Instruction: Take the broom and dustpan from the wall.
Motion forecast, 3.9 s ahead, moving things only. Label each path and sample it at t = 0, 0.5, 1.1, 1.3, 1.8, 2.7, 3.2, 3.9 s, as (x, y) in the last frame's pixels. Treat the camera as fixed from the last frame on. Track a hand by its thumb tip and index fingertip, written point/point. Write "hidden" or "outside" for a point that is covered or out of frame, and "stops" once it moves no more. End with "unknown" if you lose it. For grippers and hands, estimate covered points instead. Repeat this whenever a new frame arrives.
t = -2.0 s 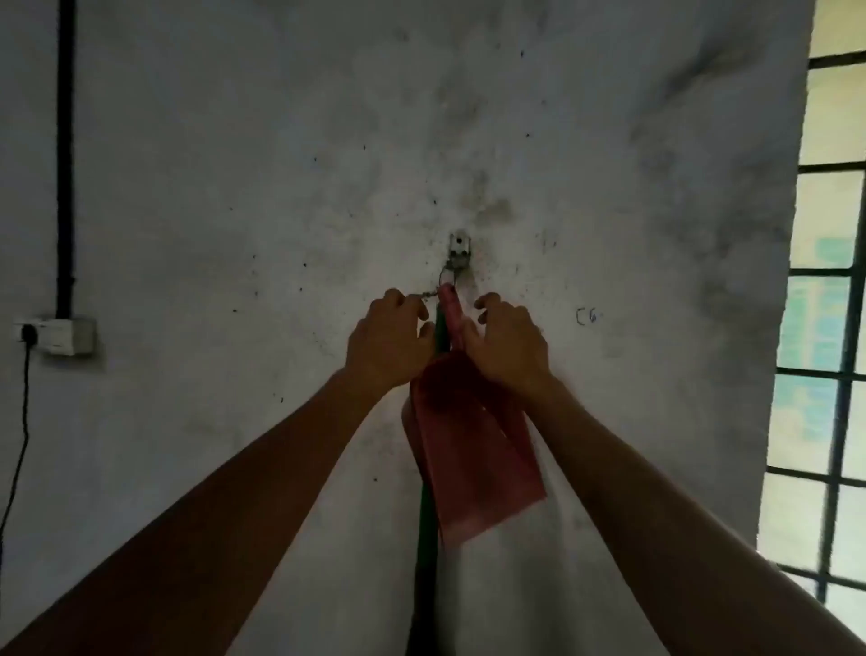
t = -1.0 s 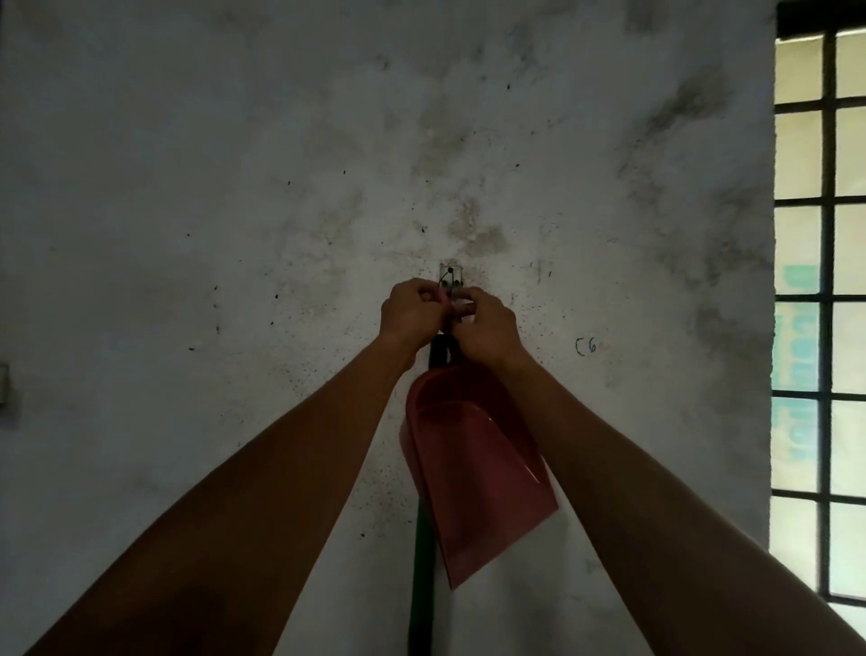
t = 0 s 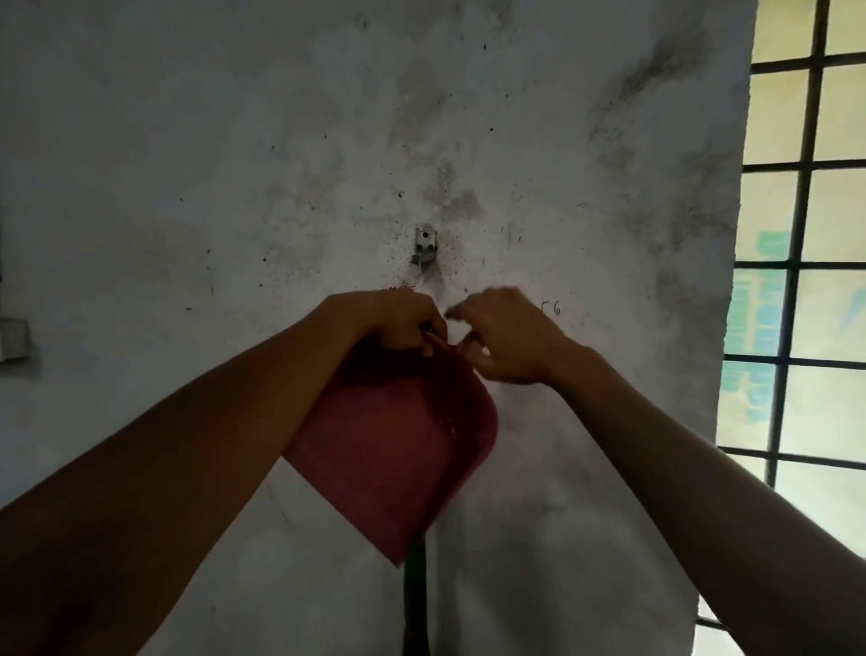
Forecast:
red plastic dustpan: (403, 433) (368, 400) (439, 281) (427, 271) (470, 275) (565, 250) (535, 252) (435, 477)
grass broom with green handle: (415, 582) (415, 582) (415, 582) (415, 582) (379, 576) (413, 510) (409, 488) outside
left hand: (424, 352)/(439, 356) (384, 321)/(382, 309) (356, 272)/(295, 260) (368, 304)/(357, 299) (377, 308)/(378, 288) (425, 318)/(417, 311) (419, 270)/(416, 257) (337, 414)/(323, 393)
right hand: (467, 347)/(452, 312) (471, 405)/(462, 383) (451, 382)/(461, 358) (414, 379)/(433, 355) (435, 378)/(434, 395) (516, 333)/(519, 345) (490, 328)/(498, 335) (345, 551)/(355, 544)

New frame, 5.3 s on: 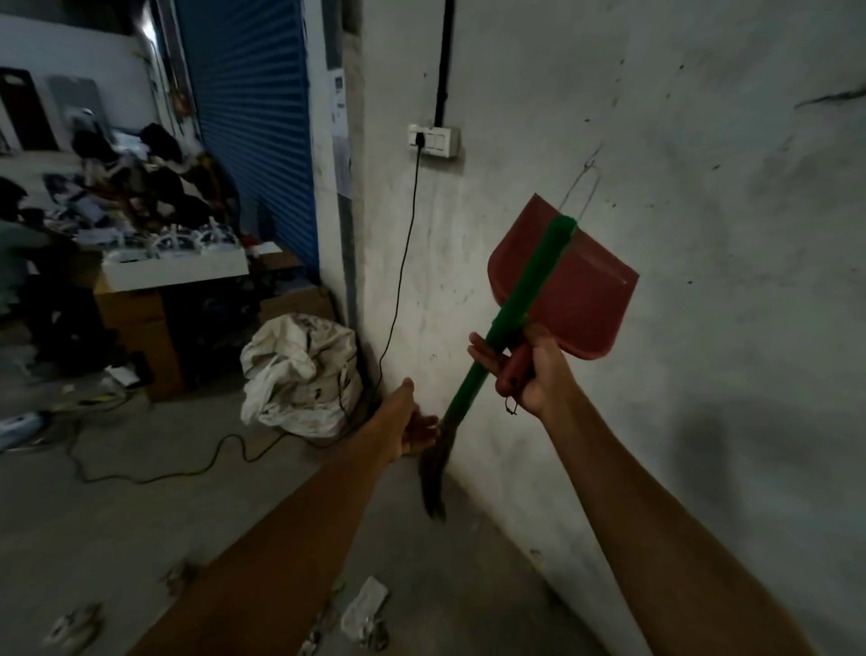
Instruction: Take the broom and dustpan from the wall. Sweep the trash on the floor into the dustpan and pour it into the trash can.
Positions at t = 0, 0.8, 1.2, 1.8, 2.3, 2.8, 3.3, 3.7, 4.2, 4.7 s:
red plastic dustpan: (568, 291) (481, 345) (457, 344) (387, 431) (273, 472) (143, 522) outside outside outside outside
grass broom with green handle: (470, 387) (422, 436) (358, 401) (291, 501) (184, 575) outside outside outside outside outside
pile of paper, cardboard and cord scraps: (304, 629) (304, 629) (304, 629) (304, 629) (304, 629) (304, 629) (304, 629) (304, 629) (304, 629) outside
left hand: (414, 385)/(426, 415) (398, 409)/(401, 411) (370, 393)/(349, 370) (291, 514)/(279, 489) (164, 592)/(147, 568) outside outside outside outside outside
right hand: (513, 319)/(493, 322) (465, 402)/(462, 398) (434, 395)/(437, 402) (369, 487)/(378, 496) (263, 533)/(277, 537) (135, 579)/(152, 582) outside/(0, 647) outside outside outside

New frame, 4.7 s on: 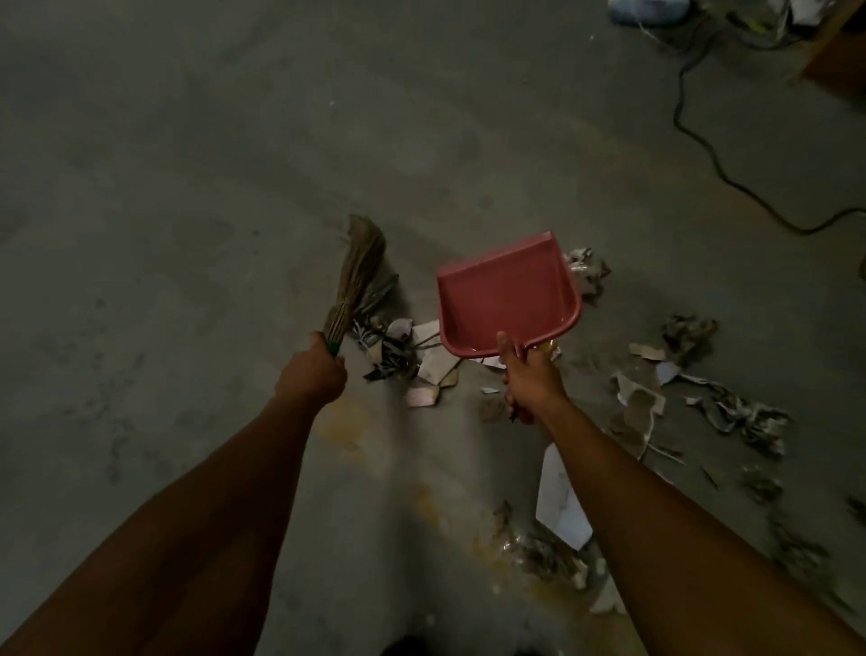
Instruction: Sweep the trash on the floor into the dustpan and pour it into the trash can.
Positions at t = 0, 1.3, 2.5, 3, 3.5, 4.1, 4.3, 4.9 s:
red plastic dustpan: (509, 299) (662, 444) (794, 529) (790, 461) (755, 440) (758, 485) (782, 513) (847, 538)
grass broom with green handle: (332, 345) (478, 458) (560, 434) (590, 336) (566, 305) (619, 395) (628, 420) (652, 401)
pile of paper, cardboard and cord scraps: (616, 426) (601, 510) (677, 485) (674, 486) (674, 486) (680, 485) (704, 504) (719, 525)
left hand: (341, 357)/(320, 347) (477, 474)/(476, 436) (559, 448)/(568, 407) (581, 364)/(573, 336) (558, 326)/(549, 317) (599, 405)/(615, 383) (594, 427)/(628, 404) (624, 421)/(650, 387)
right hand: (502, 330)/(504, 371) (660, 487)/(630, 524) (747, 577)/(737, 572) (755, 508)/(753, 499) (731, 485)/(727, 474) (724, 526)/(719, 520) (743, 559)/(735, 553) (803, 583)/(784, 577)

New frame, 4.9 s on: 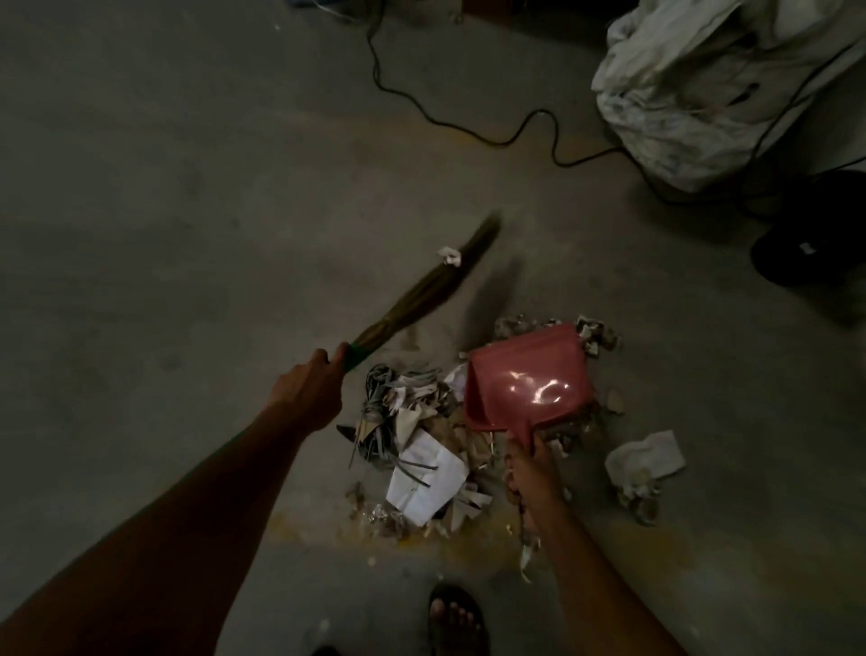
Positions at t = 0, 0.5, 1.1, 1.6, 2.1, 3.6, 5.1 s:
red plastic dustpan: (529, 381) (517, 401) (494, 362) (488, 411) (458, 398) (535, 431) (518, 484)
grass broom with green handle: (352, 354) (364, 419) (322, 375) (353, 444) (259, 517) (373, 540) (317, 654)
pile of paper, cardboard and cord scraps: (453, 419) (449, 430) (445, 431) (427, 446) (428, 480) (485, 473) (588, 514)
left hand: (334, 382)/(346, 343) (342, 442)/(358, 415) (315, 410)/(311, 373) (326, 472)/(345, 436) (252, 560)/(238, 507) (372, 573)/(353, 538) outside
right hand: (506, 432)/(511, 431) (499, 453)/(509, 441) (481, 421)/(483, 417) (477, 468)/(481, 461) (459, 467)/(466, 452) (557, 492)/(552, 477) (546, 563)/(539, 548)

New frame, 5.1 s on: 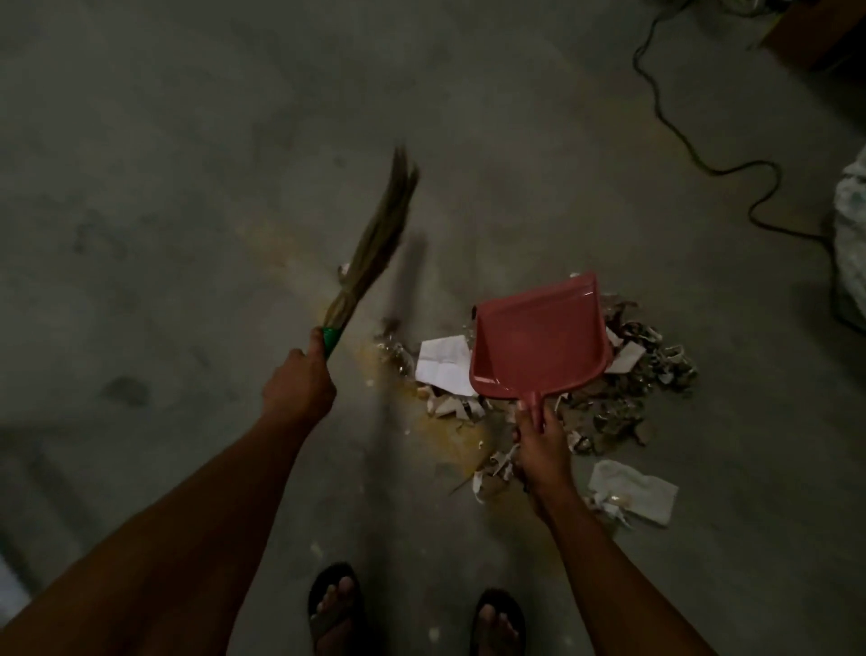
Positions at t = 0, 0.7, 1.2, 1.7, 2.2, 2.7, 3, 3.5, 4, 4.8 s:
red plastic dustpan: (539, 342) (477, 346) (566, 373) (641, 406) (636, 445) (631, 507) (689, 495) (699, 495) (708, 493) (750, 499)
grass broom with green handle: (329, 338) (328, 379) (443, 422) (463, 470) (400, 537) (496, 561) (520, 570) (536, 575) outside (627, 572)
pile of paper, cardboard and cord scraps: (575, 399) (546, 377) (555, 427) (557, 402) (557, 402) (595, 403) (597, 405) (633, 414) (633, 414) (654, 414)
left hand: (322, 375)/(313, 326) (311, 403)/(318, 371) (420, 463)/(433, 407) (446, 509)/(451, 449) (418, 574)/(395, 552) (500, 601)/(483, 541) (518, 618)/(502, 542) (539, 621)/(518, 551) outside (652, 606)/(605, 563)
right hand: (520, 398)/(514, 408) (461, 396)/(465, 399) (540, 430)/(547, 428) (613, 471)/(615, 464) (617, 512)/(606, 508) (609, 573)/(607, 555) (663, 565)/(645, 548) (678, 563)/(662, 552) (709, 568)/(689, 565) (743, 570)/(731, 576)

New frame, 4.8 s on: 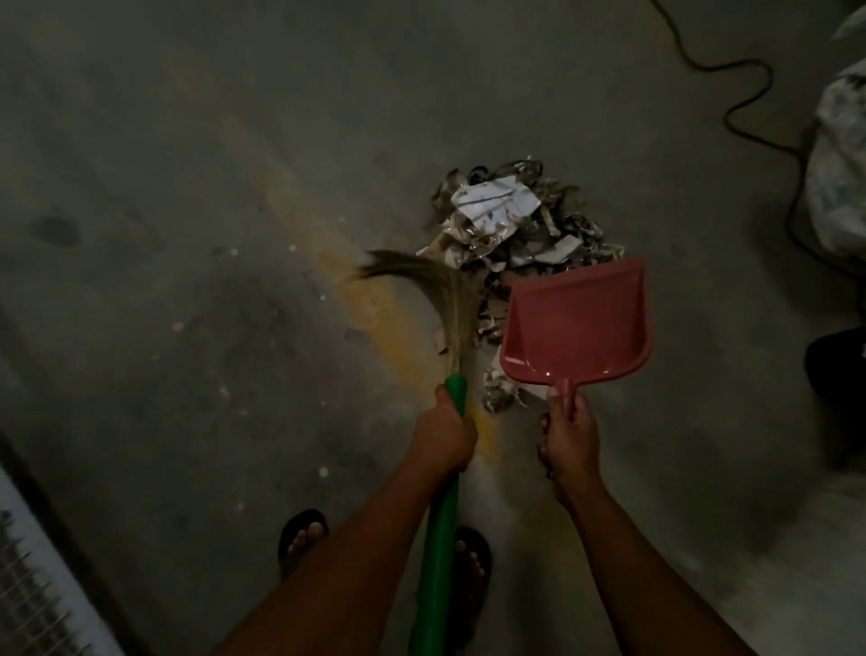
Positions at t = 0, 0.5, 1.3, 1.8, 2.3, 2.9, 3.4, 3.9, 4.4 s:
red plastic dustpan: (576, 326) (608, 329) (688, 430) (683, 426) (697, 414) (815, 300) (746, 284) (720, 234) (783, 242)
grass broom with green handle: (455, 388) (461, 376) (435, 465) (438, 354) (421, 344) (613, 356) (601, 336) (583, 311) (569, 310)
pile of paper, cardboard and cord scraps: (511, 250) (526, 260) (526, 260) (512, 252) (501, 248) (501, 248) (501, 248) (516, 234) (551, 214)
left hand: (467, 414)/(440, 383) (464, 407)/(442, 360) (407, 474)/(431, 442) (422, 373)/(431, 331) (412, 372)/(403, 323) (613, 386)/(593, 352) (607, 359)/(583, 347) (592, 334)/(571, 332) (583, 334)/(564, 342)
right hand: (555, 388)/(546, 396) (577, 390)/(570, 388) (665, 475)/(632, 484) (661, 476)/(628, 477) (673, 459)/(639, 460) (791, 355)/(746, 362) (737, 326)/(706, 341) (712, 284)/(691, 290) (777, 286)/(747, 300)

